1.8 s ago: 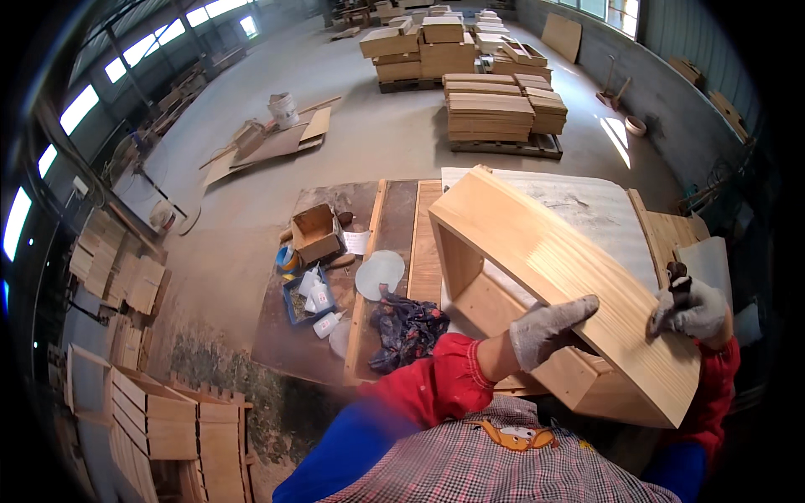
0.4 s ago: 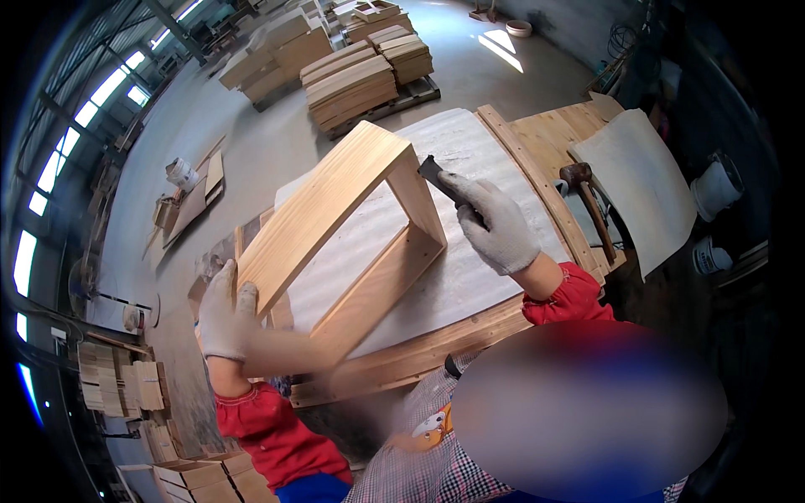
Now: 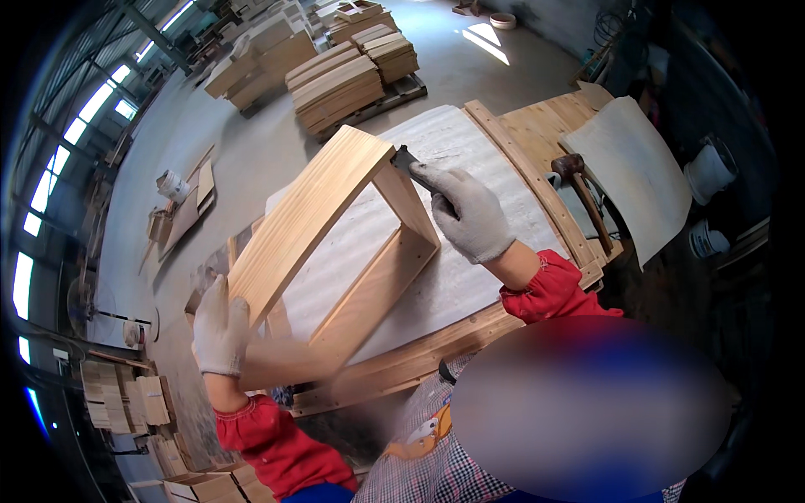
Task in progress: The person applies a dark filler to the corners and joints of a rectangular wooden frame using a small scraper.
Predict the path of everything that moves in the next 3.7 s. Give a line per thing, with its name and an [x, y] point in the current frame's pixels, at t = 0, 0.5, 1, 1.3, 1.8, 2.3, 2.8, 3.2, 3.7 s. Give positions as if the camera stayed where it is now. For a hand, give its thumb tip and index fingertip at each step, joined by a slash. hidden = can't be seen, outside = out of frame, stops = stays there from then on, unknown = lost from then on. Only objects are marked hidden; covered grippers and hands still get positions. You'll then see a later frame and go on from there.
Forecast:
rectangular wooden frame: [330, 251] [328, 249] [327, 246] [327, 245] [325, 246] [321, 251] [311, 256] stops
small metal scraper: [423, 176] [415, 177] [414, 176] [413, 171] [397, 159] [400, 174] [450, 246] stops
left hand: [236, 303]/[220, 280] [234, 298]/[219, 277] [233, 298]/[218, 276] [229, 297]/[217, 275] [223, 290]/[215, 271] [211, 271]/[211, 262] [192, 244]/[200, 242] [191, 237]/[200, 235] [191, 237]/[200, 235]
right hand: [442, 199]/[420, 170] [434, 197]/[415, 169] [433, 196]/[415, 170] [432, 187]/[413, 163] [428, 181]/[402, 156] [421, 193]/[406, 176] [460, 256]/[450, 240] stops

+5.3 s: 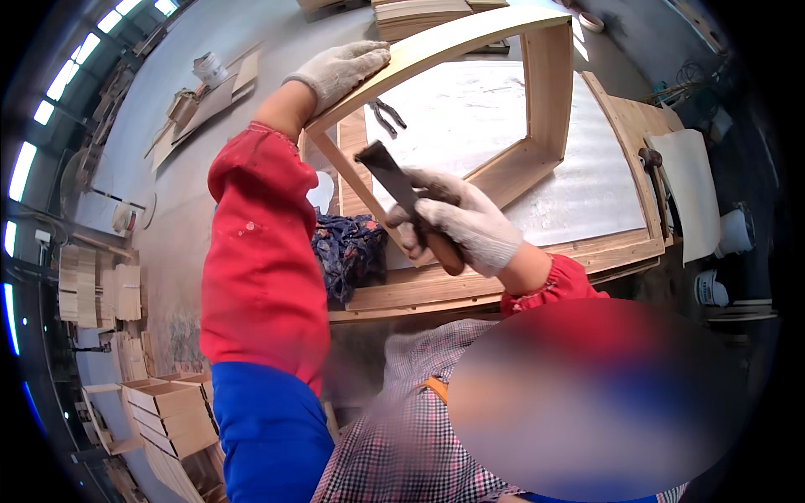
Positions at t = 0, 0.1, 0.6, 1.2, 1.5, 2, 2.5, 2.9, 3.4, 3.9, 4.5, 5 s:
rectangular wooden frame: [447, 126] [442, 128] [442, 130] [443, 128] [442, 128] [443, 128] [440, 128] [439, 129] [440, 130] [445, 130] [429, 137] [421, 135]
small metal scraper: [407, 201] [376, 192] [351, 164] [347, 157] [344, 159] [353, 148] [352, 153] [346, 153] [347, 162] [348, 147] [438, 283] [422, 273]
left hand: [385, 56]/[385, 52] [388, 56]/[387, 52] [396, 57]/[394, 50] [400, 54]/[395, 49] [395, 53]/[395, 50] [398, 56]/[398, 50] [394, 54]/[395, 50] [395, 54]/[394, 50] [398, 54]/[394, 52] [404, 55]/[400, 50] [376, 42]/[376, 47] [328, 41]/[339, 40]
right hand: [431, 205]/[406, 178] [387, 192]/[369, 165] [384, 189]/[359, 149] [372, 197]/[350, 158] [369, 198]/[349, 162] [381, 189]/[358, 153] [378, 196]/[359, 159] [368, 192]/[351, 157] [369, 204]/[355, 167] [362, 185]/[351, 147] [442, 298]/[439, 276] [429, 292]/[426, 271]

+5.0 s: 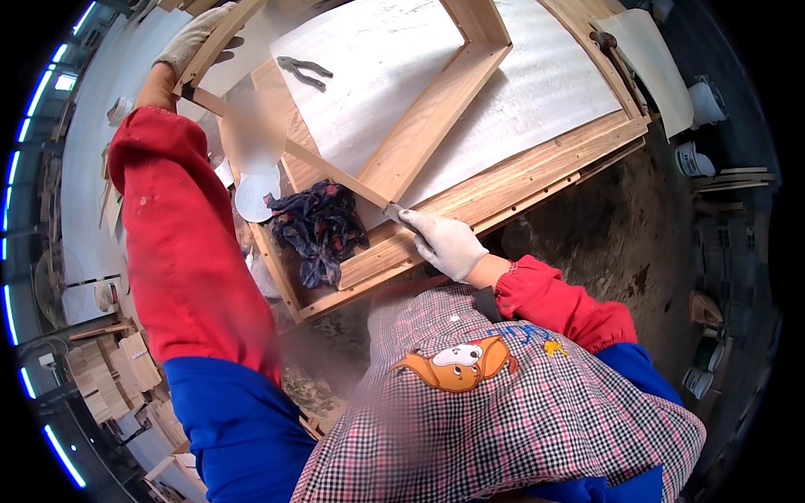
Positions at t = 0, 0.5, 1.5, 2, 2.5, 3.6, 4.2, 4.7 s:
rectangular wooden frame: [352, 75] [353, 76] [371, 48] [455, 72] [561, 57] [635, 16] [628, 6] [622, 4]
small metal scraper: [405, 220] [404, 219] [442, 191] [542, 183] [621, 153] [660, 126] [659, 159] [648, 145]
left hand: [217, 19]/[230, 14] [220, 15]/[232, 11] [189, 4]/outside [353, 170]/[356, 144] [549, 126]/[532, 97] [669, 70]/[649, 55] outside outside
right hand: [420, 239]/[408, 217] [420, 238]/[408, 218] [463, 211]/[447, 190] [541, 198]/[540, 170] [620, 171]/[608, 132] [652, 134]/[657, 111] [667, 215]/[667, 162] [658, 204]/[658, 152]

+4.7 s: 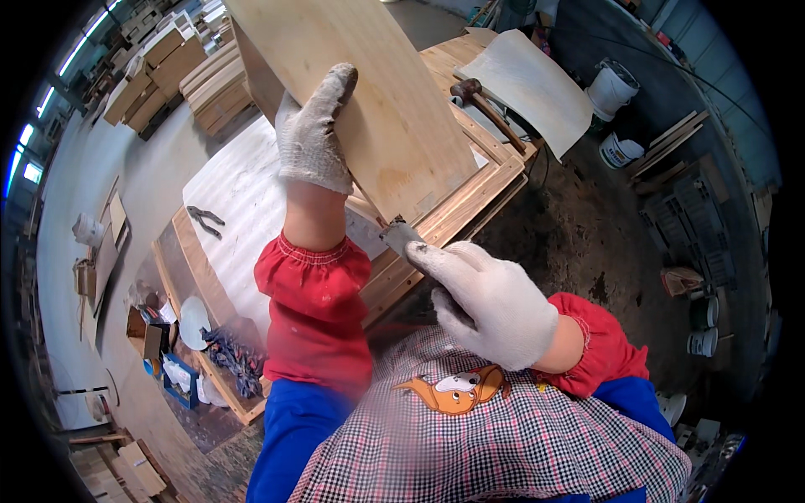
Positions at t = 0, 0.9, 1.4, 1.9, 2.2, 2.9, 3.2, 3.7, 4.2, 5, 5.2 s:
rectangular wooden frame: [355, 101] [353, 95] [353, 92] [346, 91] [346, 90] [356, 94] [356, 91] [348, 88] [350, 88] [340, 84] [342, 80]
small metal scraper: [411, 248] [428, 270] [426, 252] [437, 241] [417, 241] [486, 211] [453, 229] [449, 224] [449, 233] [427, 244] [438, 214]
right hand: [447, 297]/[421, 251] [472, 315]/[440, 267] [452, 291]/[434, 249] [462, 279]/[443, 238] [470, 272]/[434, 239] [532, 230]/[503, 209] [501, 248]/[467, 224] [475, 266]/[458, 222] [470, 270]/[454, 232] [469, 272]/[441, 235] [486, 235]/[451, 206]

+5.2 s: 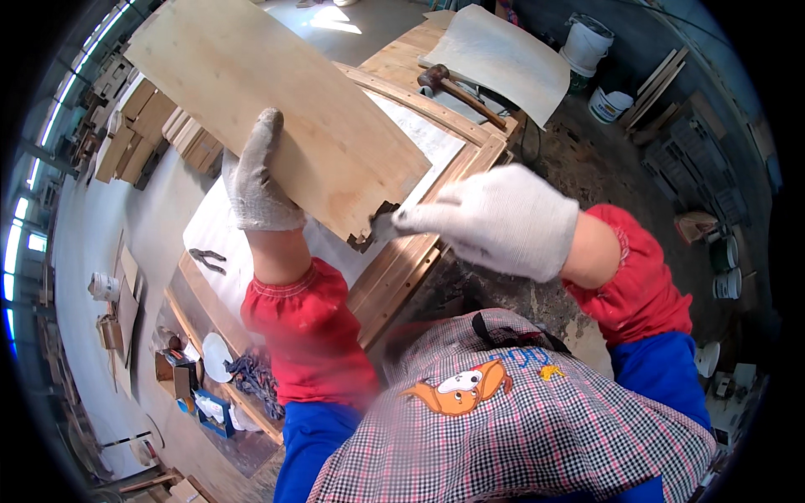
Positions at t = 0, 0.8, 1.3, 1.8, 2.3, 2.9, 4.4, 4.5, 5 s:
small metal scraper: [396, 225] [430, 216] [426, 207] [429, 205] [429, 213] [440, 203] [458, 169] [451, 169] [456, 188]
left hand: [267, 118]/[270, 101] [258, 119]/[261, 106] [264, 122]/[264, 106] [264, 123]/[263, 108] [257, 124]/[260, 108] [251, 125]/[259, 109] [248, 137]/[263, 121] [246, 142]/[259, 124] [256, 144]/[253, 126]
right hand: [452, 235]/[406, 215] [457, 247]/[434, 209] [474, 223]/[436, 204] [456, 238]/[430, 199] [455, 243]/[433, 209] [462, 232]/[440, 196] [479, 192]/[457, 158] [479, 198]/[455, 163] [483, 211]/[459, 182]

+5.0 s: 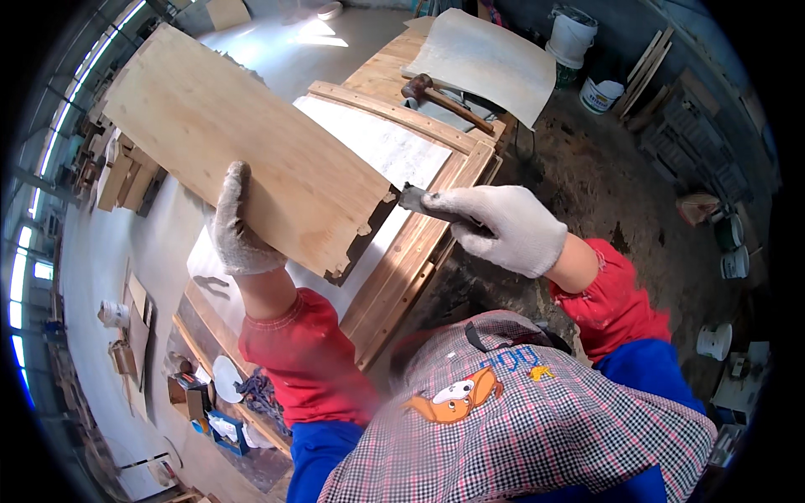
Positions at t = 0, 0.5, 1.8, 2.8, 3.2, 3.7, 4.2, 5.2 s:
rectangular wooden frame: [248, 151] [250, 154] [299, 187] [299, 189] [306, 192] [314, 192] [305, 195] [314, 192]
small metal scraper: [434, 207] [439, 187] [288, 173] [292, 150] [268, 179] [367, 109] [305, 172] [377, 66]
left hand: [239, 181]/[236, 161] [239, 183]/[237, 163] [392, 265]/[384, 232] [394, 259]/[395, 242] [401, 262]/[397, 243] [386, 259]/[385, 237] [387, 264]/[383, 240] [378, 264]/[369, 234]
right hand: [464, 228]/[436, 201] [483, 194]/[451, 184] [350, 220]/[300, 162] [345, 189]/[296, 137] [356, 204]/[285, 170] [426, 144]/[363, 88] [360, 217]/[311, 162] [431, 87]/[368, 53]

